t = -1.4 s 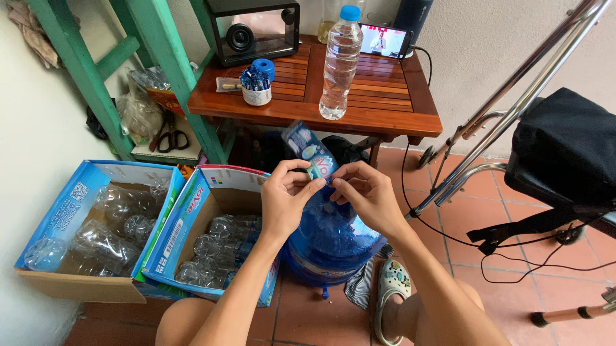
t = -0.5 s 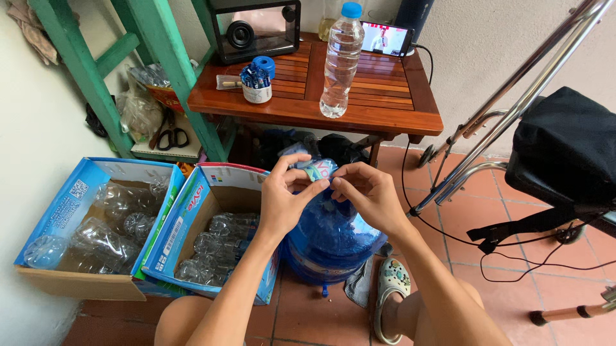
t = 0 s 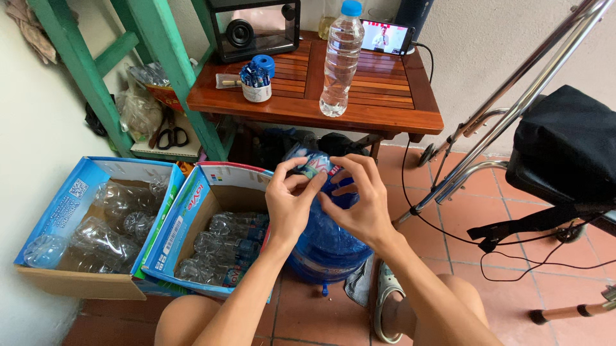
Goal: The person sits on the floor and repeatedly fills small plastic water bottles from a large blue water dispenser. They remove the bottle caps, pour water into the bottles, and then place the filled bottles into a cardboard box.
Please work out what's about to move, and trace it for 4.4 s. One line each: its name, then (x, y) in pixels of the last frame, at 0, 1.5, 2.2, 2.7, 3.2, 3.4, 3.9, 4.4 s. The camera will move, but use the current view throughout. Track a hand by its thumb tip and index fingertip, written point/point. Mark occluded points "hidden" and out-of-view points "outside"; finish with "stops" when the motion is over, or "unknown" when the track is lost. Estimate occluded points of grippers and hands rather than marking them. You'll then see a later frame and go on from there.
blue plastic bottle label: (314, 165) (308, 165) (304, 167) (313, 165) (326, 160) (324, 161) stops
left hand: (326, 175)/(308, 161) (329, 179)/(297, 152) (323, 179)/(292, 147) (330, 188)/(300, 143) (322, 178)/(294, 143) (319, 174)/(297, 145) (322, 178)/(298, 147) (324, 178)/(304, 148)
right hand: (322, 191)/(334, 156) (324, 193)/(346, 146) (325, 193)/(342, 148) (334, 179)/(332, 177) (338, 171)/(335, 176) (333, 177)/(330, 177) stops

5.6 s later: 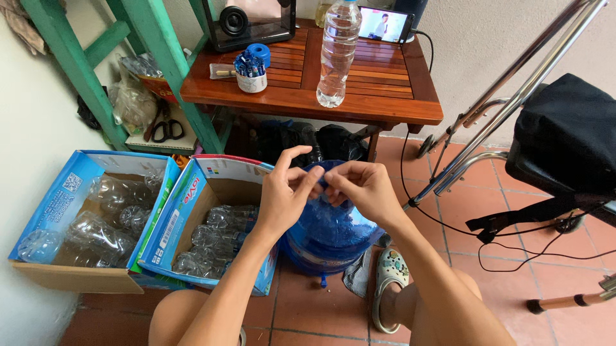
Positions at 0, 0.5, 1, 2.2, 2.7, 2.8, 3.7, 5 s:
blue plastic bottle label: (323, 175) (319, 169) (266, 79) hidden hidden hidden hidden hidden
clear plastic water bottle: (338, 53) (338, 53) (338, 53) (338, 53) (337, 69) (325, 106) (423, 190) (400, 181)
blue bottle cap: outside outside outside outside (353, 17) (325, 54) (426, 142) (391, 152)
left hand: (321, 169)/(313, 151) (315, 168)/(315, 169) (238, 121)/(234, 120) (254, 123)/(254, 124) (259, 127)/(257, 124) (264, 123)/(264, 119) (469, 147)/(471, 132) (412, 161)/(393, 142)
right hand: (326, 176)/(325, 181) (321, 165)/(320, 164) (273, 75)/(274, 69) (253, 61)/(260, 62) (315, 89)/(332, 61) (310, 127)/(317, 102) (391, 211)/(392, 180) (376, 202)/(388, 177)

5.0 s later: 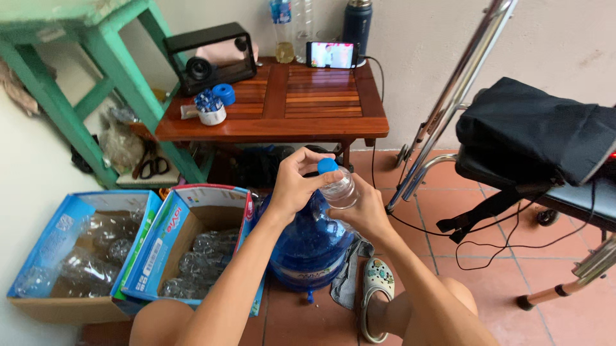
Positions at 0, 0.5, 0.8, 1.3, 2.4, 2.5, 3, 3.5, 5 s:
clear plastic water bottle: (340, 192) (343, 194) (353, 194) (349, 198) (364, 193) (364, 192) (366, 174) (313, 149) (324, 148)
blue bottle cap: (327, 167) (248, 172) (192, 193) (186, 199) (188, 201) (188, 200) (178, 196) (186, 195) (182, 199)
left hand: (341, 174)/(328, 159) (257, 171)/(253, 163) (188, 187)/(205, 185) (182, 194)/(200, 190) (184, 196)/(202, 193) (184, 195)/(201, 192) (173, 191)/(191, 188) (181, 188)/(198, 186) (172, 196)/(194, 187)
right hand: (325, 213)/(337, 189) (329, 211)/(341, 182) (335, 210)/(351, 182) (339, 217)/(352, 189) (361, 213)/(349, 173) (362, 212)/(348, 172) (367, 180)/(343, 167) (323, 166)/(298, 166) (332, 170)/(309, 163)

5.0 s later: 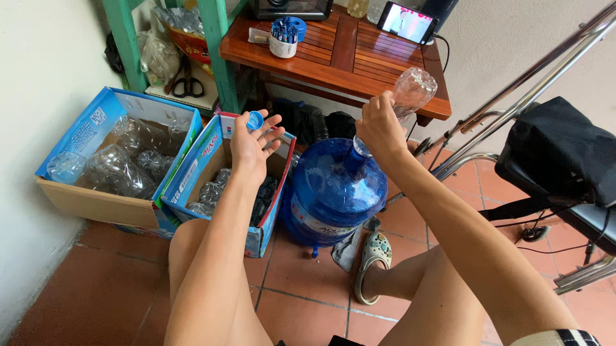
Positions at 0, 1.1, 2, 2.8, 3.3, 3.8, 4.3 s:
clear plastic water bottle: (396, 111) (395, 109) (412, 126) (359, 159) (371, 167) (362, 168) (356, 169)
blue bottle cap: (254, 120) (255, 123) (263, 124) (314, 123) (326, 140) (315, 142) (307, 145)
left hand: (247, 114)/(267, 113) (248, 116)/(267, 117) (262, 118)/(272, 118) (321, 127)/(319, 115) (334, 145)/(328, 134) (331, 135)/(318, 141) (317, 129)/(308, 144)
right hand: (397, 135)/(374, 122) (400, 135)/(374, 122) (382, 132)/(385, 128) (335, 175)/(359, 145) (343, 175)/(359, 146) (337, 179)/(354, 149) (334, 175)/(346, 145)

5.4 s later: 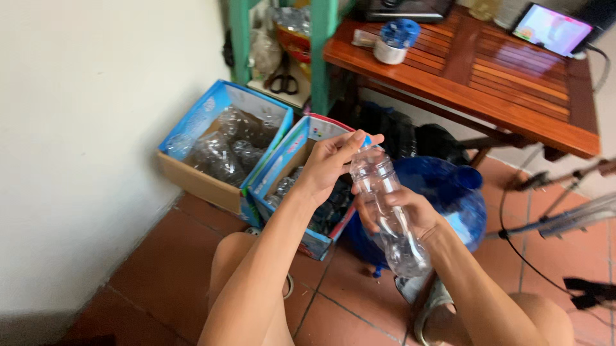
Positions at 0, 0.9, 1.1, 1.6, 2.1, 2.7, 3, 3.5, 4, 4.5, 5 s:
clear plastic water bottle: (389, 210) (204, 107) (193, 122) (191, 132) stops
clear water bottle with blue cap: hidden hidden hidden hidden (322, 196) (324, 178) (345, 153) (451, 165) (508, 95) (510, 45) (519, 51)
blue LaVie bottle label: hidden hidden hidden hidden hidden (327, 180) (360, 151) (509, 149) (579, 163) (572, 175) (530, 179)
left hand: (368, 132)/(373, 136) (134, 146)/(152, 135) (135, 143)/(156, 130) (198, 126)/(217, 119) (266, 118)/(280, 116) (291, 116)/(301, 114) (349, 146)/(336, 113) (404, 179)/(421, 146) (501, 134)/(481, 99) (518, 85)/(492, 52) (505, 178)/(506, 145)
right hand: (389, 203)/(355, 192) (199, 112)/(201, 78) (202, 125)/(198, 107) (309, 149)/(314, 152) (341, 205)/(340, 195) (339, 187)/(342, 176) (368, 173)/(376, 166) (494, 157)/(489, 156) (580, 175)/(583, 169) (590, 181)/(589, 173) (537, 176)/(538, 168)

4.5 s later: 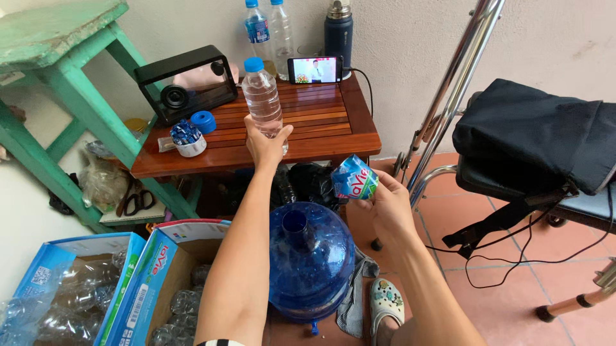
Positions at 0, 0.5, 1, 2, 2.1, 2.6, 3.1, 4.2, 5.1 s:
blue LaVie bottle label: (354, 180) (316, 205) (264, 221) (230, 209) (235, 208) (237, 211) (222, 201) (217, 206) (236, 218)
left hand: (292, 128)/(258, 114) (286, 221)/(276, 193) (258, 218)/(264, 221) (238, 221)/(224, 211) (239, 222)/(223, 211) (229, 224)/(231, 213) (242, 229)/(240, 214) (243, 232)/(241, 219) (256, 239)/(248, 221)
right hand: (365, 178)/(363, 172) (318, 201)/(317, 194) (272, 235)/(278, 232) (270, 225)/(261, 208) (268, 227)/(252, 213) (258, 228)/(254, 227) (254, 228)/(250, 217) (254, 233)/(248, 232) (259, 233)/(258, 231)

